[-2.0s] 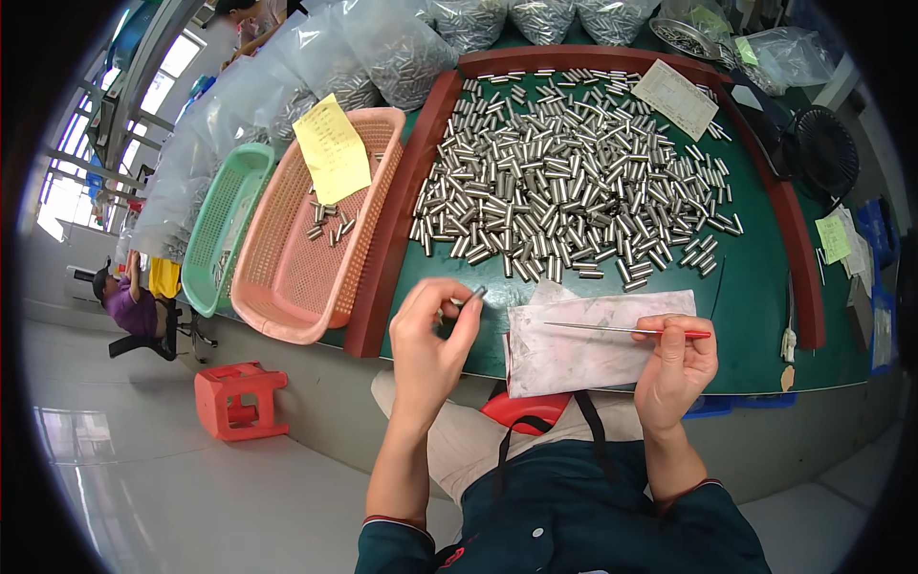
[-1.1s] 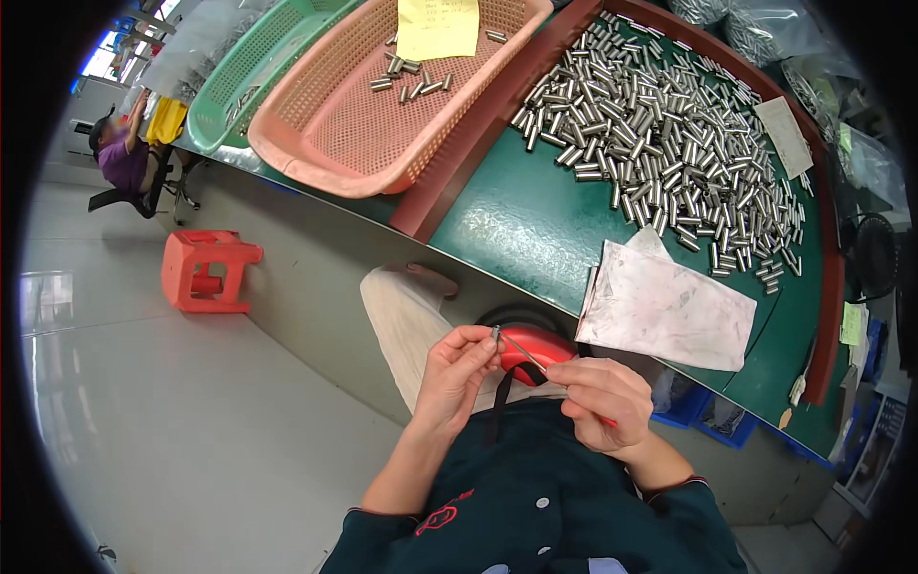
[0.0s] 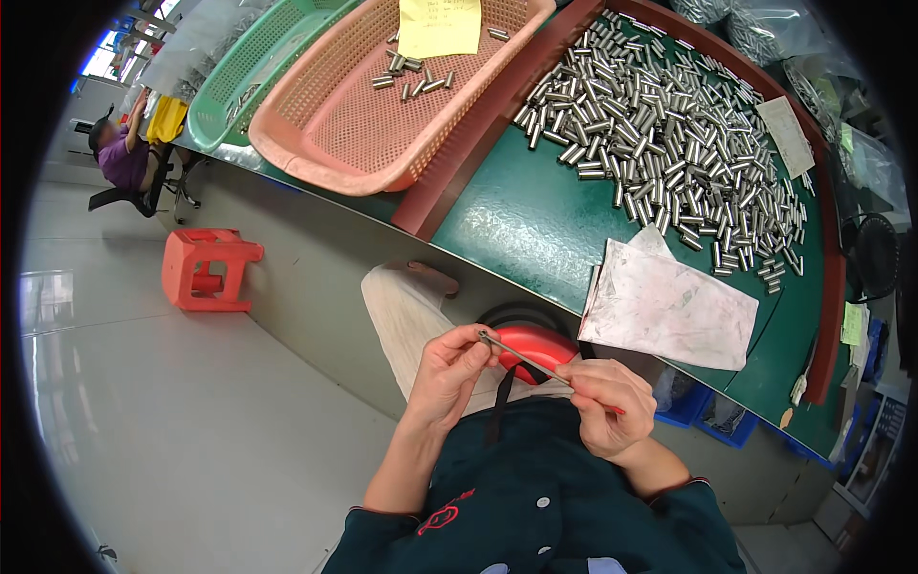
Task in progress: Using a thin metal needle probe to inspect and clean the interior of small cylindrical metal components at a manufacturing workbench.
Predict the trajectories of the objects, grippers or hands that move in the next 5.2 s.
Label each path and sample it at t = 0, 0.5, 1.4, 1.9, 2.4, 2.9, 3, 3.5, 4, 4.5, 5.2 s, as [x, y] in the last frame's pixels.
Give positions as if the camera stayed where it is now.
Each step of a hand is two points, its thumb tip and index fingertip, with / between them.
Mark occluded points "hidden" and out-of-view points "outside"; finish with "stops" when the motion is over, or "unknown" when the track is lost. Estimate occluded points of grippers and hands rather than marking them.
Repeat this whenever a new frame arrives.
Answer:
red-handled metal needle probe: [554, 376] [545, 372] [542, 379] [530, 378] [546, 371] [549, 372] [545, 371] [557, 367] [555, 368] [552, 375] [560, 381]
left hand: [480, 347]/[489, 334] [473, 343]/[481, 336] [486, 342]/[476, 331] [482, 340]/[471, 330] [483, 339]/[474, 327] [475, 334]/[464, 327] [477, 336]/[467, 328] [483, 340]/[475, 334] [482, 342]/[472, 334] [487, 348]/[479, 342] [487, 346]/[480, 340]
right hand: [564, 388]/[576, 378] [564, 389]/[572, 384] [547, 403]/[557, 391] [538, 398]/[540, 390] [557, 396]/[575, 378] [568, 411]/[586, 392] [562, 408]/[580, 389] [570, 381]/[579, 370] [572, 376]/[578, 372] [542, 400]/[561, 379] [551, 411]/[573, 388]

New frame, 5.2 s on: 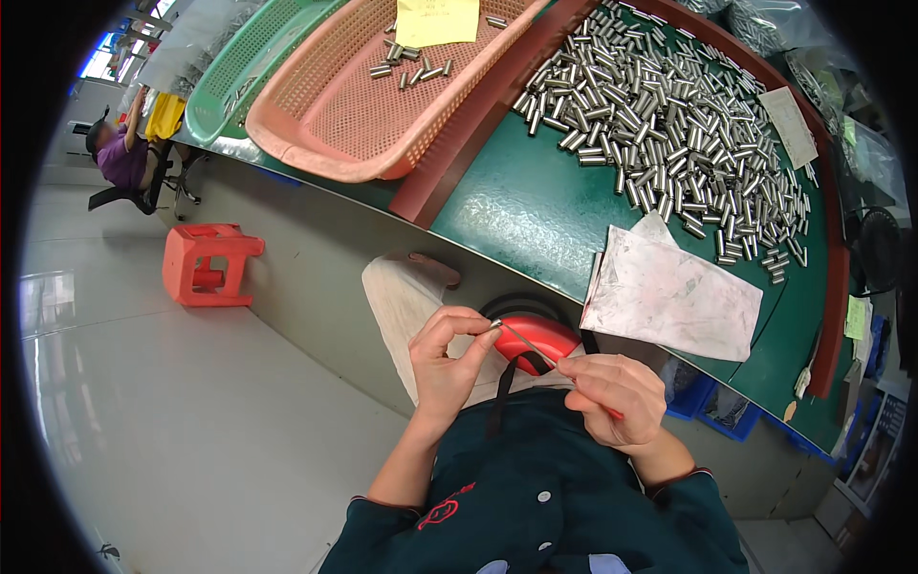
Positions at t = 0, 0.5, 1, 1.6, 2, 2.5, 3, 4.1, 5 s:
red-handled metal needle probe: [562, 370] [560, 372] [560, 375] [556, 377] [564, 371] [627, 378] [684, 365] [729, 335] [728, 329]
small steel cylinder: [493, 324] [492, 324] [491, 327] [491, 323] [478, 317] [530, 297] [602, 274] [623, 261] [616, 295]
left hand: [488, 336]/[481, 329] [485, 334]/[478, 327] [483, 334]/[481, 325] [484, 334]/[482, 319] [473, 324]/[472, 310] [524, 300]/[522, 283] [600, 277]/[596, 259] [615, 262]/[627, 245] [606, 300]/[614, 289]
right hand: [554, 401]/[576, 378] [554, 397]/[573, 379] [560, 401]/[576, 383] [546, 413]/[571, 386] [560, 388]/[572, 378] [627, 421]/[654, 406] [670, 401]/[705, 393] [738, 358]/[745, 352] [738, 352]/[749, 347]

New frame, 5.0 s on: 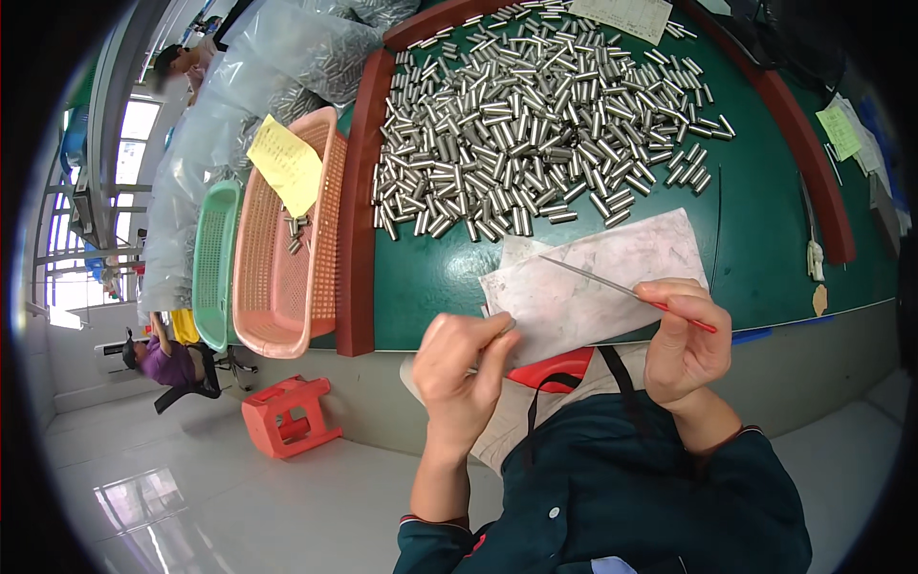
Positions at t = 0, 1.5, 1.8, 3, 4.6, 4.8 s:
red-handled metal needle probe: [631, 293] [644, 262] [633, 275] [627, 281] [626, 292] [625, 291]
small steel cylinder: [506, 326] [466, 366] [402, 395] hidden hidden hidden
left hand: [502, 335]/[498, 325] [453, 366]/[464, 367] [405, 396]/[396, 390] [278, 292]/[265, 305] [438, 238]/[429, 232] [436, 240]/[430, 237]
right hand: [661, 307]/[669, 296] [708, 288]/[698, 267] [685, 293]/[685, 280] [672, 300]/[672, 287] [665, 316]/[669, 300] [664, 316]/[667, 299]

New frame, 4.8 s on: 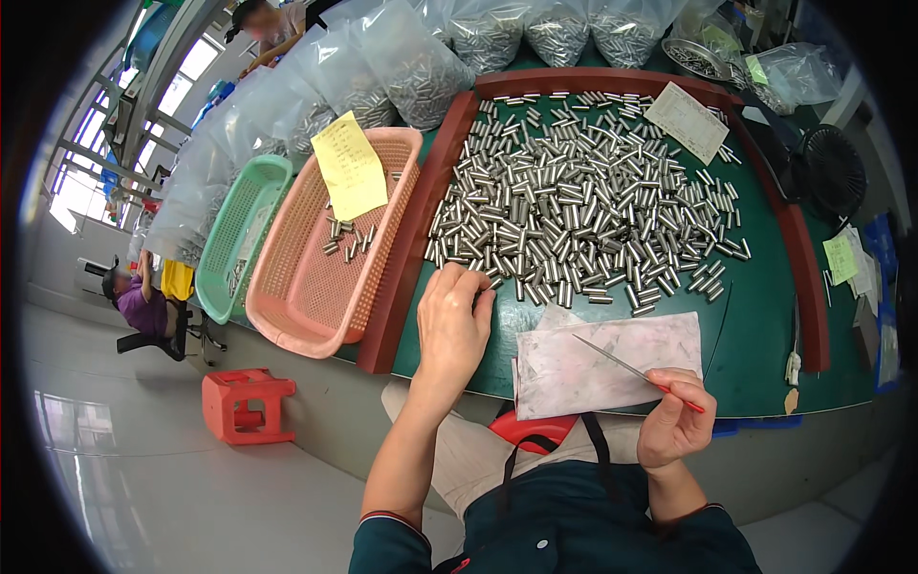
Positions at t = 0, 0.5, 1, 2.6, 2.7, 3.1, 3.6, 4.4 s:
red-handled metal needle probe: [640, 373] [640, 374] [640, 373] [506, 451] [507, 450] [510, 450] [508, 451] [501, 454]
small steel cylinder: hidden hidden [471, 299] [465, 415] [466, 415] [472, 417] [474, 420] [463, 415]
left hand: [480, 292]/[477, 288] [480, 293]/[477, 288] [475, 303]/[470, 291] [458, 425]/[460, 418] [459, 426]/[461, 419] [465, 427]/[468, 420] [469, 432]/[473, 419] [465, 426]/[456, 416]
right hand: [667, 397]/[672, 385] [663, 393]/[671, 386] [665, 394]/[670, 385] [523, 469]/[521, 463] [521, 468]/[519, 462] [522, 460]/[520, 458] [512, 466]/[518, 458] [522, 470]/[514, 470]

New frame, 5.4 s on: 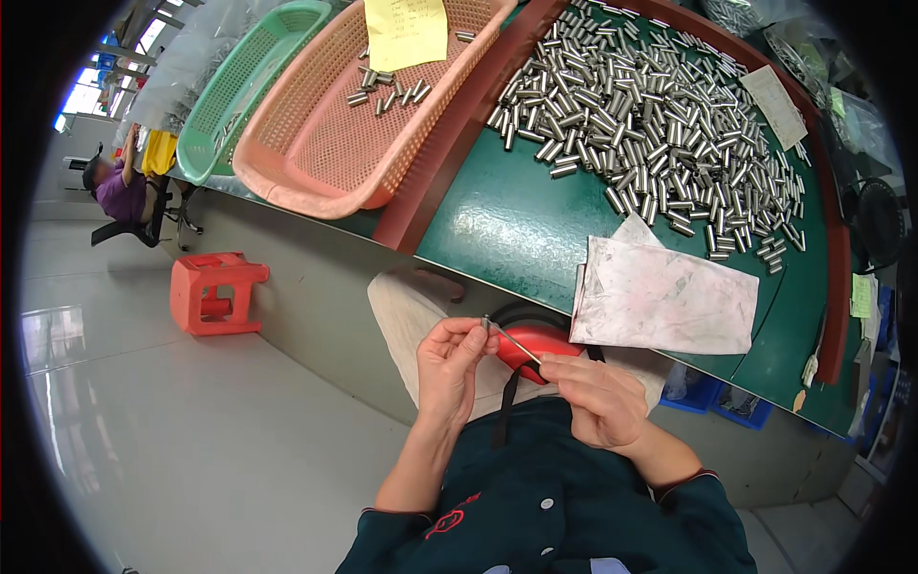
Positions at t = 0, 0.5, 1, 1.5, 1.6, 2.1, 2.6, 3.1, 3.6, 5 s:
red-handled metal needle probe: [545, 366] [543, 374] [544, 378] [552, 379] [555, 381] [563, 374] [550, 384] [558, 383] [554, 383] [629, 393]
small steel cylinder: [485, 323] [484, 324] [478, 326] [489, 328] [493, 330] [502, 338] [491, 339] [493, 332] [494, 337] [510, 323]
left hand: [475, 332]/[475, 323] [479, 336]/[473, 323] [471, 337]/[468, 325] [481, 341]/[474, 330] [484, 344]/[480, 330] [490, 344]/[499, 335] [474, 343]/[486, 335] [482, 344]/[480, 328] [490, 346]/[485, 330] [500, 331]/[495, 315]
right hand: [561, 383]/[561, 380] [558, 403]/[561, 395] [561, 403]/[565, 400] [551, 408]/[568, 395] [556, 406]/[574, 393] [573, 391]/[584, 387] [573, 412]/[570, 409] [564, 422]/[582, 409] [556, 416]/[560, 402] [625, 445]/[660, 417]

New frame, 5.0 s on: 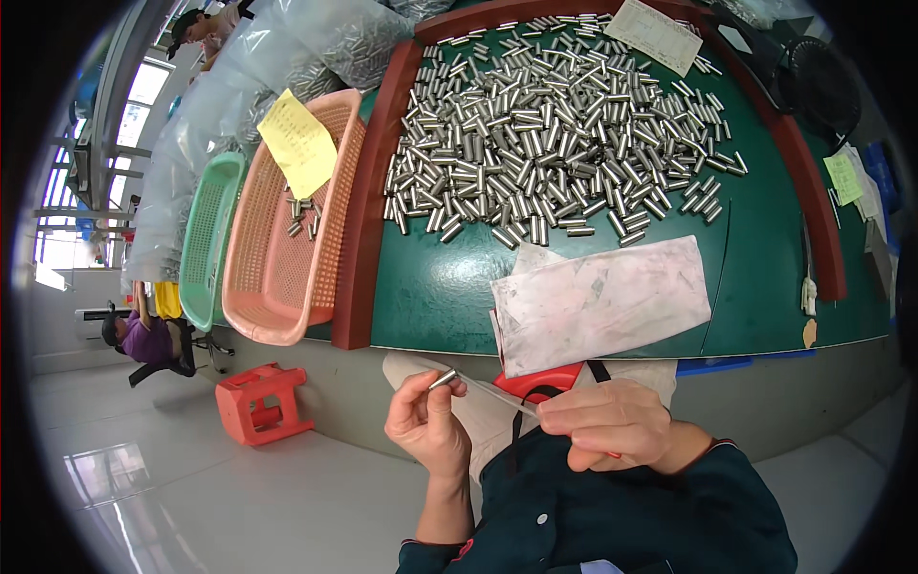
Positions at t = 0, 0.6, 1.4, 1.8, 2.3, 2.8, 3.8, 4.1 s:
red-handled metal needle probe: [539, 416] [583, 384] [648, 303] [647, 301] [648, 305] [650, 298] [654, 285] [658, 286]
small steel cylinder: [443, 379] [478, 354] [517, 310] [514, 331] [488, 355] [437, 390] [470, 379] [474, 386]
left hand: [435, 388]/[429, 376] [473, 360]/[463, 351] [508, 324]/[506, 312] [506, 337]/[497, 330] [502, 348]/[488, 342] [431, 399]/[430, 387] [462, 389]/[464, 380] [466, 394]/[467, 386]
right hand: [557, 462]/[571, 433] [599, 426]/[625, 399] [701, 314]/[704, 300] [701, 311]/[701, 296] [698, 312]/[702, 296] [720, 301]/[711, 282] [721, 287]/[711, 267] [721, 290]/[710, 270]

